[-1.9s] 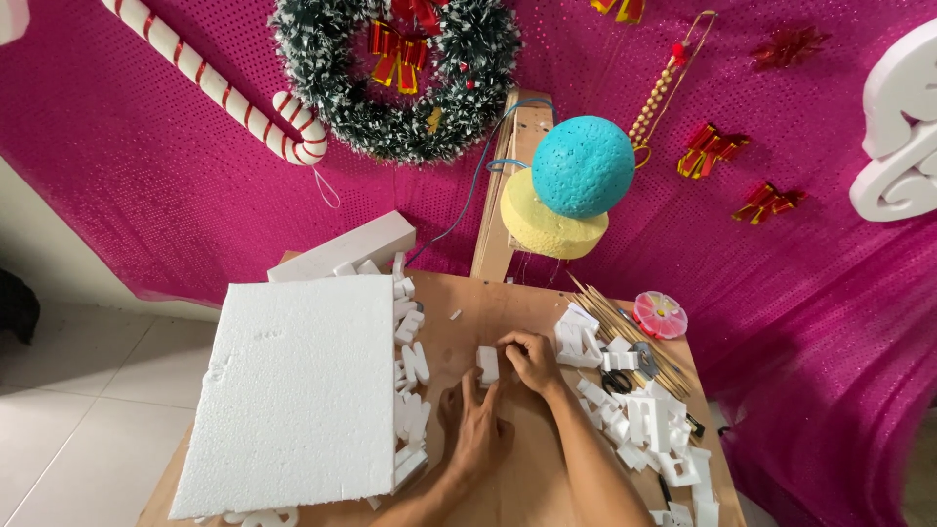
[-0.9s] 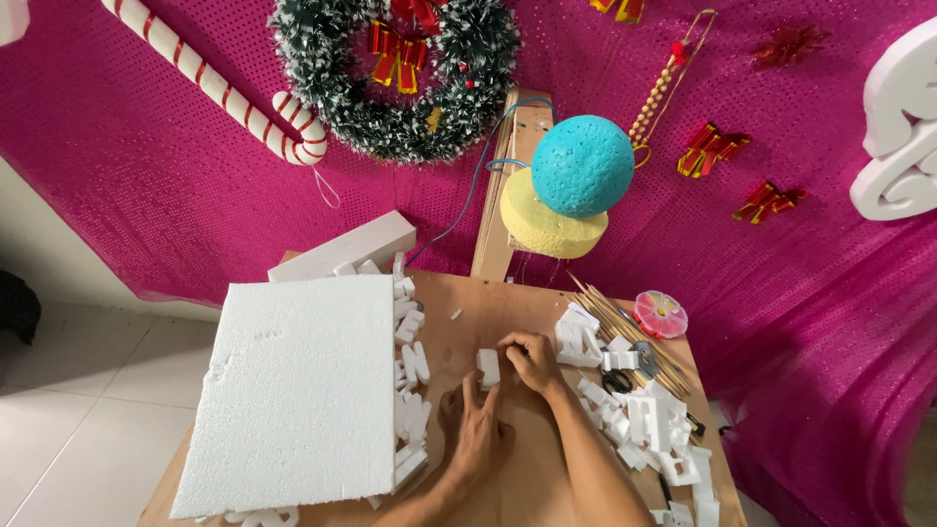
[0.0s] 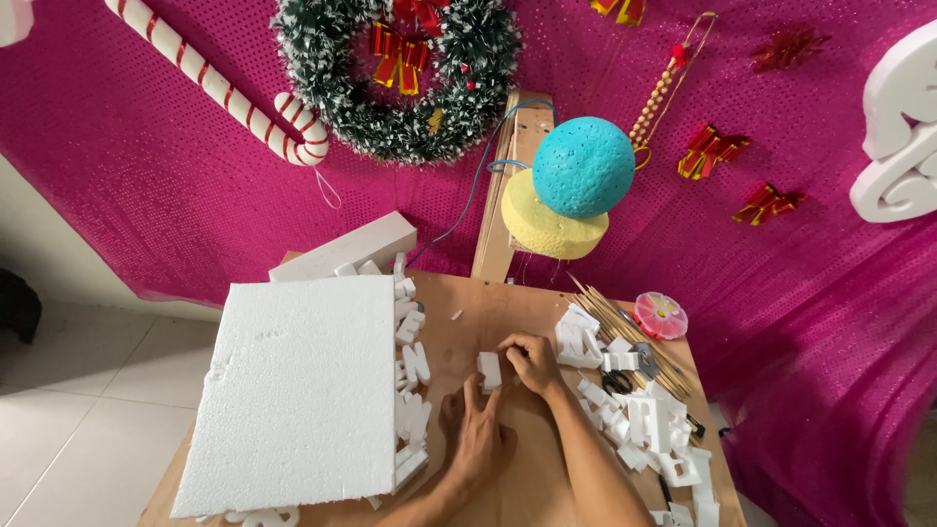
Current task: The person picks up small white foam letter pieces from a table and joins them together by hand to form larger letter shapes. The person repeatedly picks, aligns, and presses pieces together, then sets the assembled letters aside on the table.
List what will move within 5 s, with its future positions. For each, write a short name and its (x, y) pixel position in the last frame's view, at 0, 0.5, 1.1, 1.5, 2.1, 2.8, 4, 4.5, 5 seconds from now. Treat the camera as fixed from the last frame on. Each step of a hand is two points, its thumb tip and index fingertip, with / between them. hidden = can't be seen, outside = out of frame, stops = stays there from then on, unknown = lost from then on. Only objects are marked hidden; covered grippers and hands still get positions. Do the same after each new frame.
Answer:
white foam letter N: (489, 370) (489, 372) (490, 373) (490, 375) (507, 390) (537, 393) (535, 392) (533, 391) (551, 391)
left hand: (495, 431)/(506, 390) (495, 434)/(512, 381) (497, 435)/(510, 385) (497, 436)/(509, 388) (518, 457)/(521, 410) (534, 467)/(556, 422) (528, 420)/(514, 403) (529, 421)/(515, 406) (543, 475)/(540, 467)
right hand: (510, 350)/(497, 352) (510, 350)/(497, 354) (509, 350)/(496, 355) (509, 351)/(496, 356) (517, 333)/(502, 336) (543, 394)/(534, 378) (561, 394)/(561, 376) (549, 391)/(550, 375) (560, 397)/(573, 374)

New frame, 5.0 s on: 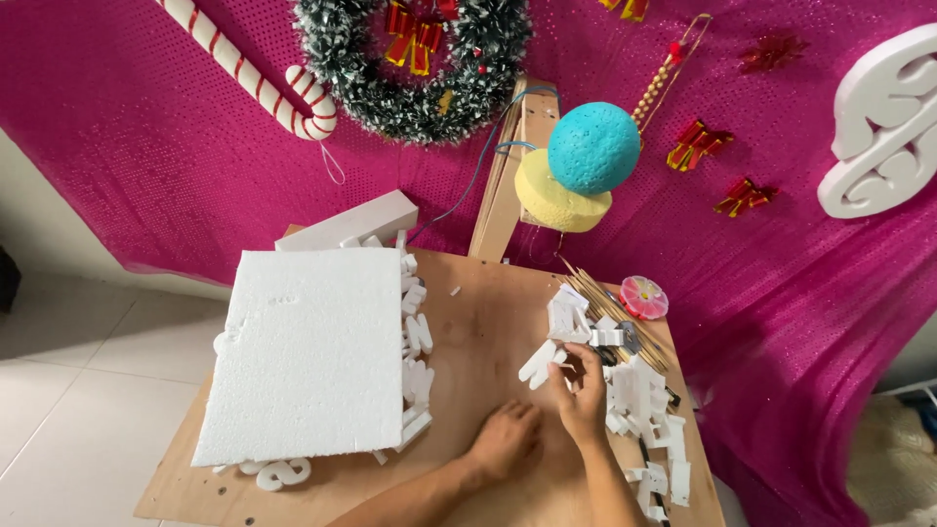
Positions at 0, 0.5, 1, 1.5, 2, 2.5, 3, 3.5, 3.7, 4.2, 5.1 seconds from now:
white foam letter N: (542, 365) (429, 369) (443, 369) stops
white foam block with paper template: (567, 321) (567, 321) (561, 316) (526, 308) (503, 311) (492, 307) (491, 309) (494, 314) (496, 316) stops
left hand: (534, 440)/(531, 432) (535, 448)/(544, 437) (542, 445)/(543, 442) (548, 448)/(541, 445) (541, 456)/(550, 445) (553, 459)/(553, 444) (545, 459)/(552, 447) (542, 460)/(558, 442) (538, 463)/(553, 448) stops
right hand: (554, 367)/(566, 347) (435, 364)/(437, 331) (550, 329)/(575, 316) (514, 328)/(539, 308) (530, 319)/(513, 294) (495, 304)/(496, 291) (491, 305)/(492, 288) (487, 309)/(495, 293) (491, 312)/(499, 296) stops

